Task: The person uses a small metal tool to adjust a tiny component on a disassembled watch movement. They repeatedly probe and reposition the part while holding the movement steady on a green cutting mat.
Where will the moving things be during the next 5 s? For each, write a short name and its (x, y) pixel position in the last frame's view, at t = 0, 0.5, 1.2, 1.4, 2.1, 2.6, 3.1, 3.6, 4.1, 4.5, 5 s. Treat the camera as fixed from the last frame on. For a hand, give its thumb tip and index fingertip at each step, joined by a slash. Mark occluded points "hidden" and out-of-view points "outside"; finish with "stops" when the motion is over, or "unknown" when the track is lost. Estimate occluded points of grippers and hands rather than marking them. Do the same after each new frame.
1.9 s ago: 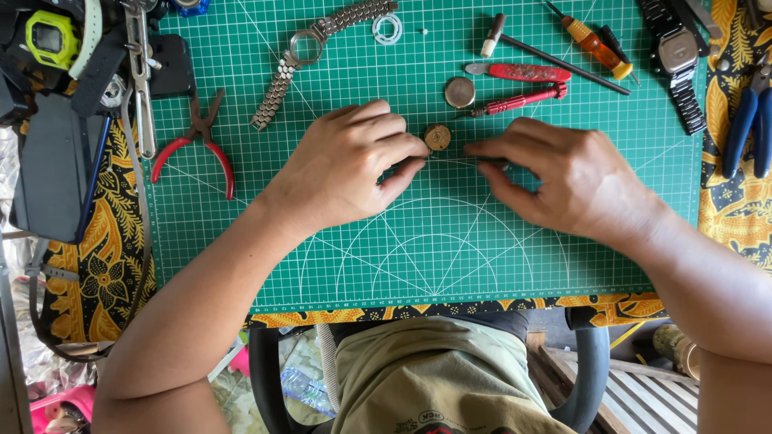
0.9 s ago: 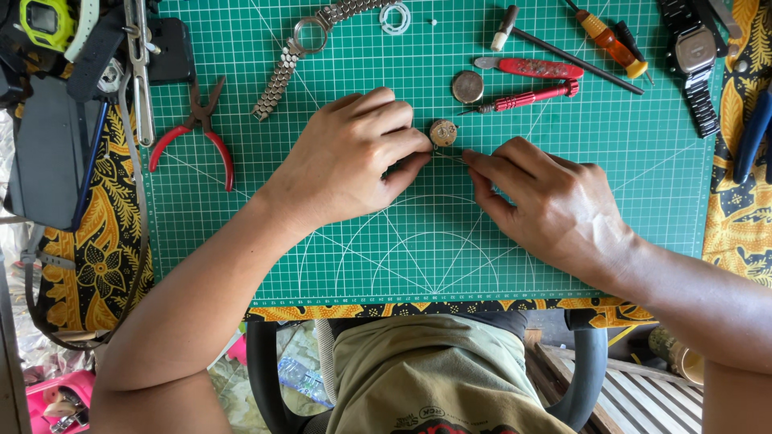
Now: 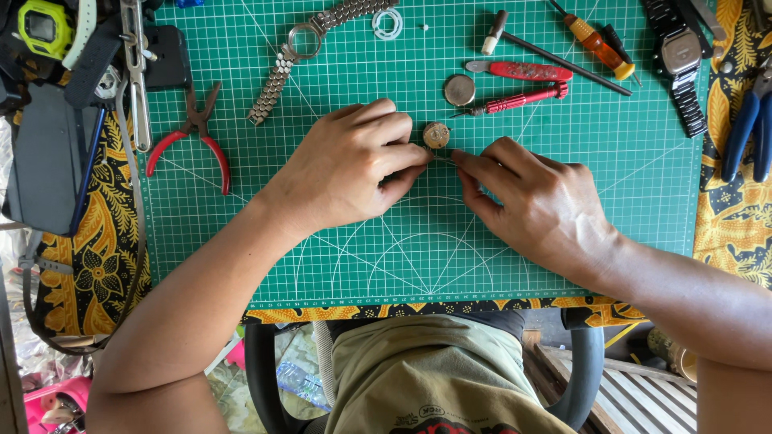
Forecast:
small thin metal pin tool: (443, 158) (443, 158) (447, 159) (446, 159) (446, 158) (447, 158) (447, 158) (445, 158) (446, 158) (448, 157) (479, 114)
left hand: (421, 164)/(421, 162) (426, 156)/(424, 149) (433, 159)/(430, 147) (432, 159)/(429, 147) (431, 153)/(421, 149) (431, 149)/(420, 150) (430, 151)/(417, 153) (432, 151)/(418, 153) (433, 152)/(422, 151) (434, 155)/(435, 141) (443, 148)/(419, 105)
right hand: (465, 170)/(458, 160) (465, 169)/(458, 160) (467, 165)/(458, 156) (468, 164)/(457, 157) (464, 164)/(458, 157) (464, 160)/(458, 157) (464, 162)/(460, 160) (463, 163)/(458, 159) (465, 163)/(459, 161) (467, 161)/(458, 157) (497, 125)/(494, 123)

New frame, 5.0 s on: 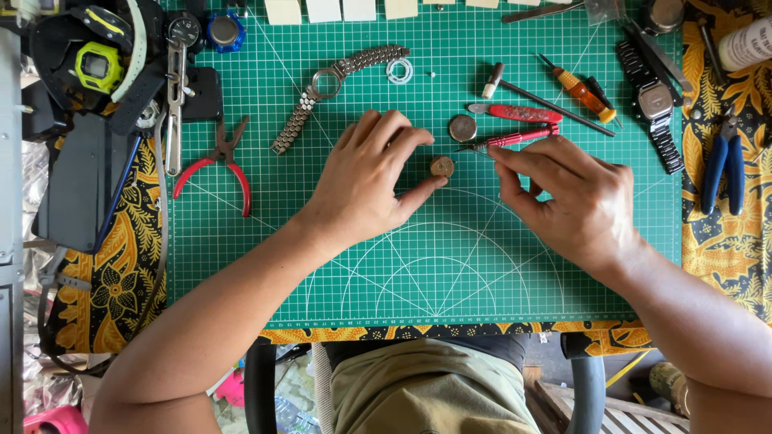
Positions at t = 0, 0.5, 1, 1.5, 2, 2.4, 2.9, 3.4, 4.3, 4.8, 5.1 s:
small thin metal pin tool: (479, 151) (473, 150) (465, 161) (458, 170) (456, 171) (456, 170) (456, 170) (463, 161) (464, 160) (464, 165) (461, 168)
left hand: (447, 180)/(426, 142) (440, 183)/(438, 154) (438, 187)/(436, 155) (441, 181)/(438, 155) (443, 183)/(439, 165) (443, 182)/(440, 165) (444, 185)/(441, 159) (439, 172)/(433, 158) unknown
right hand: (496, 161)/(493, 159) (494, 155)/(489, 154) (480, 162)/(478, 167) (470, 168)/(476, 175) (466, 170)/(476, 178) (466, 169)/(471, 175) (468, 169)/(471, 174) (477, 165)/(476, 167) stops

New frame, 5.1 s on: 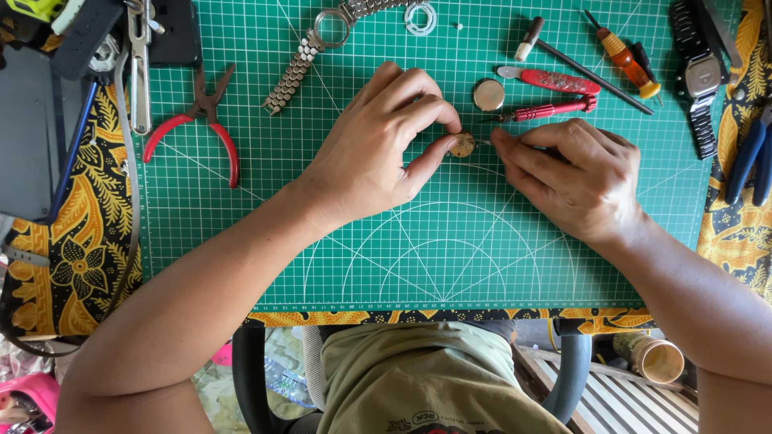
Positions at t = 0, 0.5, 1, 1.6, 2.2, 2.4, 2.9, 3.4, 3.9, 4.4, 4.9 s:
left hand: (458, 138)/(452, 132) (456, 137)/(451, 133) (453, 134)/(450, 134) (444, 141)/(457, 145) (444, 151)/(459, 145) (443, 151)/(460, 147) (441, 152)/(461, 147) (443, 154)/(466, 143) (449, 136)/(459, 119) (460, 157)/(465, 119) (460, 156)/(461, 128)
right hand: (500, 141)/(500, 145) (495, 138)/(499, 147) (494, 140)/(498, 148) (494, 140)/(497, 146) (495, 142)/(498, 145) (494, 142)/(497, 145) (499, 141)/(496, 135) (497, 142)/(490, 137) (505, 138)/(499, 124) (498, 145)/(487, 143) (502, 147)/(482, 147)

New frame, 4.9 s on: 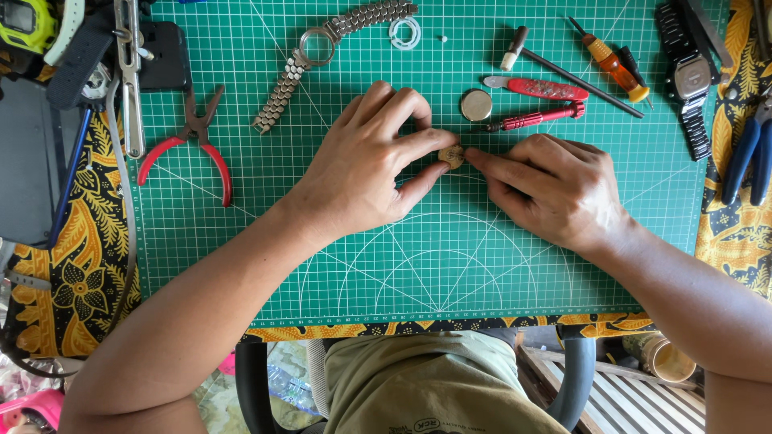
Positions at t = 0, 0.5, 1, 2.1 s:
right hand: (491, 157)/(470, 158) (488, 160)/(469, 160) (485, 167)/(468, 160) (494, 173)/(469, 159)

